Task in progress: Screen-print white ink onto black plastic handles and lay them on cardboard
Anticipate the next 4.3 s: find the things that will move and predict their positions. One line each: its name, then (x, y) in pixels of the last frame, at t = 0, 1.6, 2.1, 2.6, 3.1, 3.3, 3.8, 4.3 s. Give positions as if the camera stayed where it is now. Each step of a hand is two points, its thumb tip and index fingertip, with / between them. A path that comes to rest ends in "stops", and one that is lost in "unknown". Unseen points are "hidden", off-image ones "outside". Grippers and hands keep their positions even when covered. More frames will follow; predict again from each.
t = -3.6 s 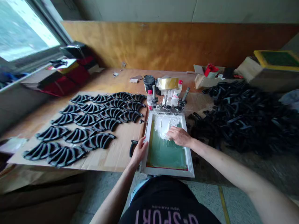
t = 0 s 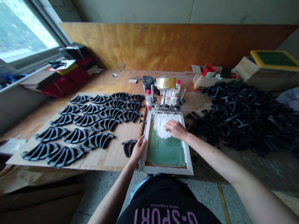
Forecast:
aluminium screen-printing frame with green mesh: (166, 142) (172, 112) (172, 112) (170, 139) (166, 141) (166, 142) (167, 142) (175, 119)
small ink-covered squeegee: (166, 128) (174, 103) (174, 103) (174, 103) (167, 122) (167, 131) (164, 123) (167, 106)
black curved plastic handle: hidden hidden (169, 130) hidden hidden hidden hidden (116, 150)
left hand: (147, 140)/(145, 136) (121, 152)/(120, 158) (134, 120)/(136, 121) (141, 127)/(145, 128) (147, 140)/(145, 135) (147, 140)/(146, 135) (147, 139)/(145, 134) (137, 111)/(142, 110)
right hand: (169, 131)/(167, 133) (201, 130)/(198, 129) (174, 132)/(169, 130) (189, 122)/(186, 122) (169, 125)/(168, 126) (171, 134)/(168, 136) (165, 128)/(162, 125) (184, 122)/(184, 122)

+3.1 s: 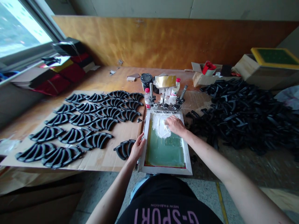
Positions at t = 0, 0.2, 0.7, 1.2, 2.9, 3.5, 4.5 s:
aluminium screen-printing frame with green mesh: (165, 141) (166, 141) (166, 142) (175, 119) (169, 138) (165, 142) (176, 116)
small ink-covered squeegee: (166, 123) (167, 132) (164, 124) (167, 106) (167, 106) (164, 130) (168, 102)
left hand: (146, 140)/(144, 134) (146, 140)/(144, 135) (145, 139)/(144, 134) (135, 111)/(140, 110) (136, 126)/(143, 127) (146, 141)/(144, 136) (135, 111)/(141, 110)
right hand: (169, 124)/(167, 125) (170, 134)/(167, 136) (164, 128)/(161, 125) (183, 121)/(183, 121) (188, 122)/(185, 119) (169, 130)/(166, 132) (183, 118)/(182, 116)

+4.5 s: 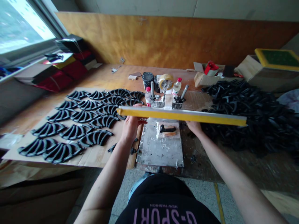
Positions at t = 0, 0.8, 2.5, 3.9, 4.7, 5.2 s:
aluminium screen-printing frame with green mesh: (177, 115) (179, 114) (170, 142) (168, 142) (178, 102) (178, 102)
small ink-covered squeegee: (168, 101) (168, 101) (168, 101) (167, 110) (168, 97) (168, 97)
black curved plastic handle: (134, 145) (134, 145) (134, 145) (134, 145) (134, 145) (126, 141)
black curved plastic handle: (167, 129) (107, 155) stops
black curved plastic handle: hidden hidden hidden hidden (155, 132) (100, 165)
left hand: (136, 108)/(141, 108) (111, 156)/(116, 163) (138, 134)/(144, 133) (139, 134)/(143, 132) (149, 137)/(155, 141) (102, 162)/(109, 168)
right hand: (184, 118)/(183, 115) (193, 135)/(189, 132) unknown

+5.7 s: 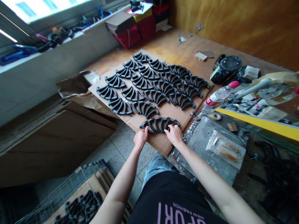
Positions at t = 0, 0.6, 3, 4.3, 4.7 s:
aluminium screen-printing frame with green mesh: (262, 123) (262, 123) (262, 123) (270, 144) (225, 166)
black curved plastic handle: hidden hidden (163, 130) hidden (179, 142)
right hand: (166, 131)/(169, 127) (169, 132)/(170, 129) (267, 159)/(267, 153) (210, 148)/(213, 137) (281, 162)/(279, 153)

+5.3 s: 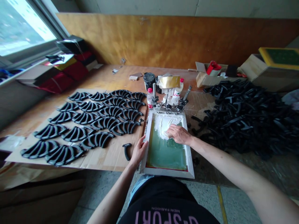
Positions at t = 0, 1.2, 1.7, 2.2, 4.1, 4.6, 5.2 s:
aluminium screen-printing frame with green mesh: (167, 142) (181, 117) (181, 117) (181, 117) (171, 144) (180, 125) (170, 142)
small ink-covered squeegee: (168, 133) (171, 106) stops
black curved plastic handle: hidden (169, 132) (121, 149) (121, 155) stops
left hand: (147, 142)/(146, 136) (145, 120)/(150, 119) (123, 151)/(125, 159) (130, 141)/(129, 144) (141, 135)/(145, 137) (137, 114)/(145, 116) (142, 135)/(146, 137)
right hand: (171, 134)/(169, 135) (173, 133)/(172, 129) (197, 139)/(191, 136) (182, 128)/(183, 131) (193, 120)/(191, 119) unknown

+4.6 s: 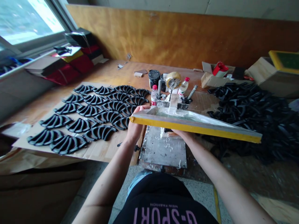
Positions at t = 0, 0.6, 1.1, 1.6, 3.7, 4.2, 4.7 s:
aluminium screen-printing frame with green mesh: (185, 123) (173, 139) (169, 140) (169, 140) (183, 112) (182, 118) (182, 119)
small ink-covered squeegee: (174, 103) (174, 103) (170, 125) (171, 131) (180, 101) stops
left hand: (143, 108)/(150, 112) (146, 130)/(149, 133) (149, 140)/(148, 134) (149, 139)/(147, 134) (138, 118)/(138, 123) (145, 108)/(150, 107) (144, 108)/(149, 107)

